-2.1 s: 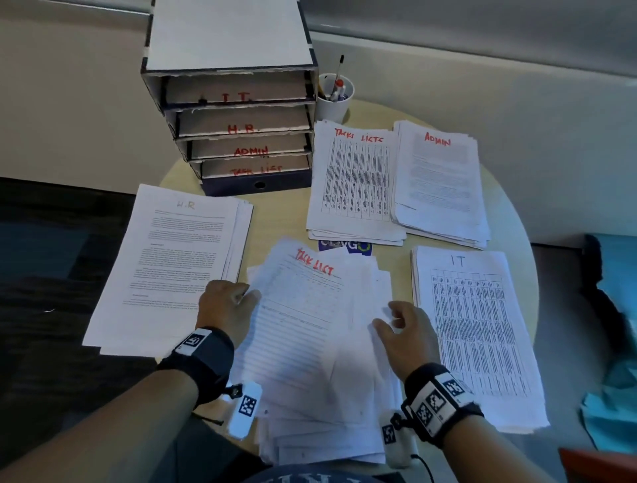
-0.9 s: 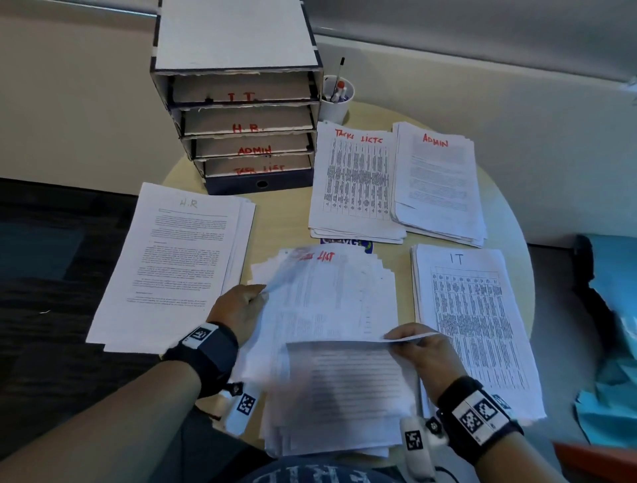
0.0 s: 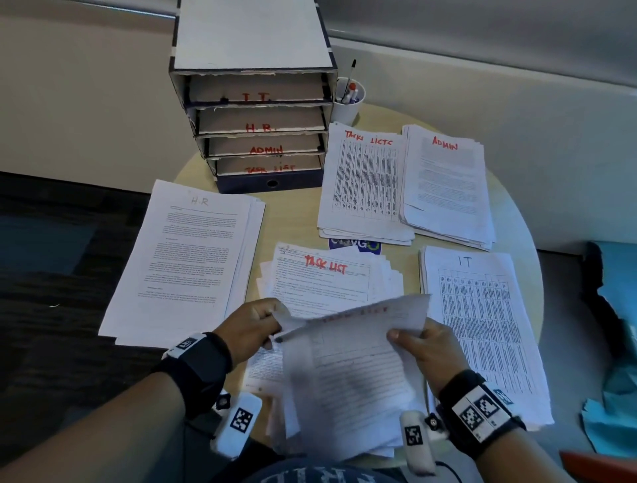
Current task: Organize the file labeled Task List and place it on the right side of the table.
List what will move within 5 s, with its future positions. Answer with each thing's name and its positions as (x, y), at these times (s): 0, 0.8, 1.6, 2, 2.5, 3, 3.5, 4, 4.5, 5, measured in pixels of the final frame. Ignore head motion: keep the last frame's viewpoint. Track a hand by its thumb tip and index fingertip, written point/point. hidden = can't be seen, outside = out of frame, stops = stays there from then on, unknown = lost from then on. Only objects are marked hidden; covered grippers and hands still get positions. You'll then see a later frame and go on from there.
Task List papers with lined form on top: (356, 376) (367, 394) (371, 379) (385, 410) (369, 395) (367, 377) (380, 369) (378, 393) (362, 384) (385, 379)
left hand: (283, 324)/(287, 329) (263, 302)/(256, 324) (301, 318)/(287, 301) (297, 317)/(283, 321) (278, 305)/(270, 308) (295, 318)/(293, 328) (311, 321)/(288, 287) (295, 306)/(275, 301) (287, 350)/(304, 353) (307, 319)/(300, 300)
right hand: (392, 334)/(390, 327) (416, 352)/(418, 354) (406, 351)/(427, 313) (430, 370)/(422, 366) (420, 357)/(411, 352) (411, 344)/(409, 336) (422, 347)/(441, 314) (430, 355)/(419, 350) (417, 357)/(419, 347) (435, 357)/(431, 352)

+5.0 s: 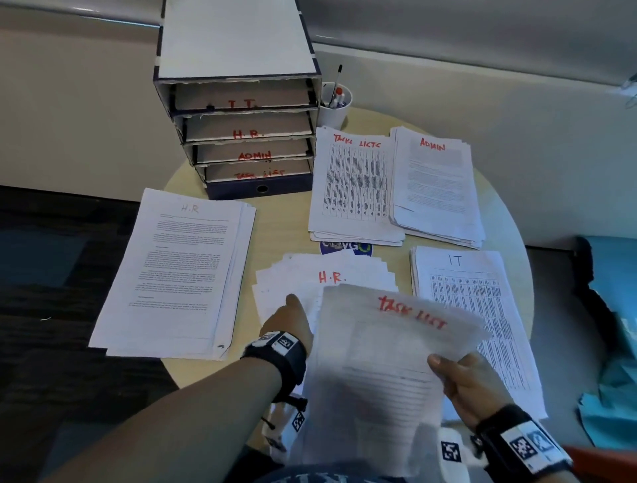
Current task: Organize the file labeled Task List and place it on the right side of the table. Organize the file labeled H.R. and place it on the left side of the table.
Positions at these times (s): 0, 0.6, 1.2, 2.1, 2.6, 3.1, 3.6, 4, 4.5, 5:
Task List papers with lined form on top: (378, 380) (368, 382) (356, 323) (352, 254) (360, 249) (379, 281) (450, 377) (501, 332) (490, 331) (490, 331)
H.R. papers with printed table on top: (330, 279) (330, 279) (330, 279) (330, 279) (330, 279) (330, 279) (330, 279) (330, 279) (330, 279) (358, 390)
left hand: (300, 323)/(292, 304) (302, 325)/(292, 333) (314, 298)/(318, 299) (289, 279)/(277, 263) (293, 264)/(296, 240) (312, 261)/(321, 263) (348, 280)/(346, 268) (311, 347)/(289, 337) (311, 339)/(293, 326) (280, 340)/(304, 335)
right hand: (426, 356)/(424, 351) (417, 356)/(420, 355) (408, 305)/(421, 282) (434, 279)/(427, 270) (387, 293)/(393, 284) (452, 273)/(528, 219) (511, 350)/(516, 354) (554, 375)/(551, 375) (416, 352)/(423, 332) (402, 332)/(397, 320)

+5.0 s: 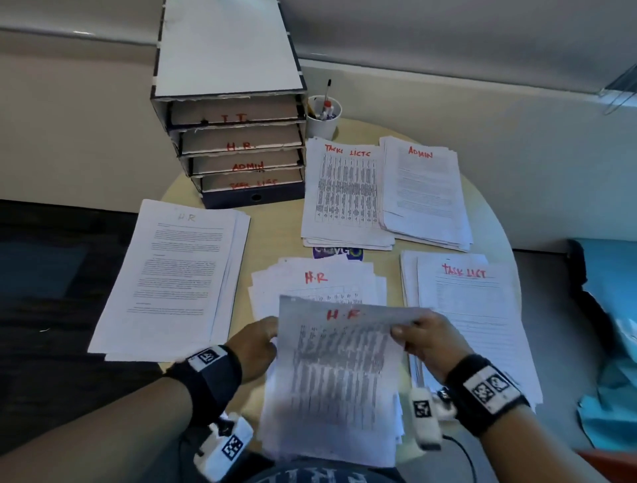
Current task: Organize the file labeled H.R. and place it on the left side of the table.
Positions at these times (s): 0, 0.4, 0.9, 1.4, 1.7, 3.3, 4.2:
H.R. papers with printed table on top: (336, 376) (336, 391) (330, 386) (348, 373) (334, 393) (335, 394) (343, 348)
left hand: (274, 342)/(297, 337) (279, 333)/(265, 312) (278, 344)/(295, 345) (288, 334)/(259, 297) (268, 322)/(257, 314) (294, 311)/(302, 286) (315, 299)/(327, 325)
right hand: (391, 332)/(386, 320) (397, 351)/(394, 347) (389, 343)/(387, 321) (402, 336)/(409, 313) (401, 350)/(397, 348) (389, 386)/(384, 359) (414, 332)/(414, 320)

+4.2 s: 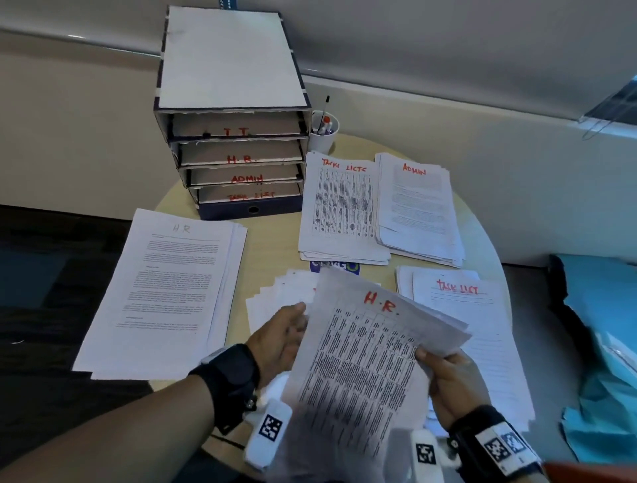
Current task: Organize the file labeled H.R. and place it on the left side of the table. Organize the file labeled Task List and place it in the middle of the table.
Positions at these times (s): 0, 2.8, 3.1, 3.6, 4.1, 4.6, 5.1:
H.R. papers with printed table on top: (360, 376) hidden (316, 334) (164, 296) (173, 295) stops
Tasks List papers with three gray boxes: (321, 357) (321, 357) (321, 357) (321, 357) (321, 357) (321, 357) (333, 348)

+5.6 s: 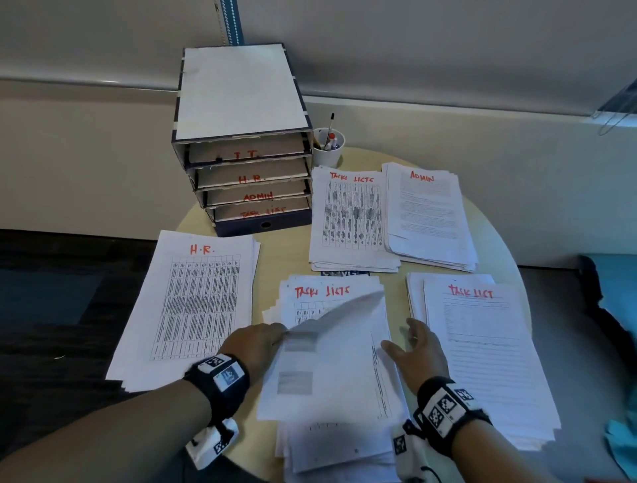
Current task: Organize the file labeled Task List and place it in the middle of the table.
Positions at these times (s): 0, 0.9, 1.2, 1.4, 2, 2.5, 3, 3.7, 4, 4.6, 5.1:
Tasks List papers with three gray boxes: (333, 364) (355, 404) (351, 395) (351, 395) (369, 383) (373, 395) (360, 401) (375, 383) (373, 390) (357, 387) (373, 386)
left hand: (283, 330)/(283, 337) (284, 334)/(270, 340) (277, 323)/(270, 346) (275, 325)/(269, 344) (300, 346)/(275, 320) (274, 333)/(267, 307) (298, 369)/(294, 362) (296, 342)/(282, 316) (277, 332)/(264, 337) (274, 353)/(292, 356) (287, 339)/(270, 321)
right hand: (384, 341)/(407, 319) (397, 366)/(394, 361) (390, 359)/(390, 339) (390, 358)/(390, 334) (407, 353)/(407, 336) (412, 363)/(406, 354) (401, 369)/(398, 359) (417, 359)/(415, 346) (413, 365)/(407, 351) (405, 356)/(401, 346) (420, 360)/(413, 354)

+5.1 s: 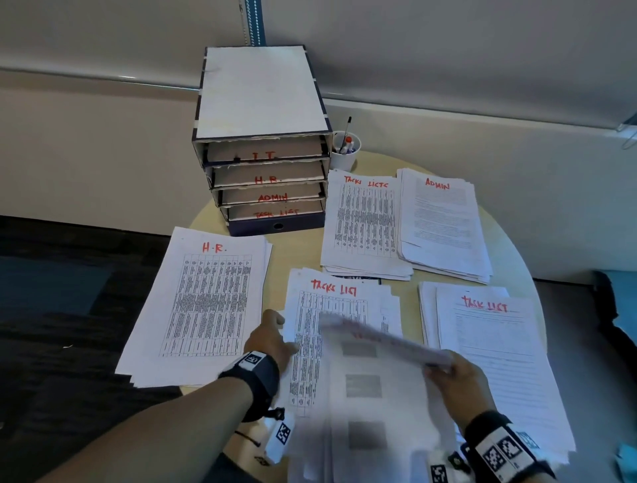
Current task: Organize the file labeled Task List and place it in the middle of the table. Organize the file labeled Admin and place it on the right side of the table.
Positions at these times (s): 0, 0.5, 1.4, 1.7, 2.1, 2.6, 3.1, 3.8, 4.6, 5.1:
Tasks List papers with three gray boxes: (386, 398) (379, 412) (361, 395) (368, 345) (346, 341) (368, 275) (375, 276) (375, 311) (416, 249) (368, 222)
left hand: (297, 343)/(280, 324) (265, 327)/(270, 329) (291, 359)/(292, 347) (314, 326)/(316, 341) (320, 300)/(328, 304) (298, 278)/(282, 255) (308, 283)/(314, 265) (360, 293)/(355, 298) (304, 361)/(297, 344) (301, 372)/(281, 355)
right hand: (432, 373)/(425, 366) (427, 377)/(417, 365) (407, 367)/(405, 358) (419, 333)/(419, 320) (394, 312)/(397, 265) (441, 294)/(438, 293) (413, 304)/(417, 291) (415, 315)/(408, 281) (463, 283)/(457, 288) (421, 245)/(439, 244)

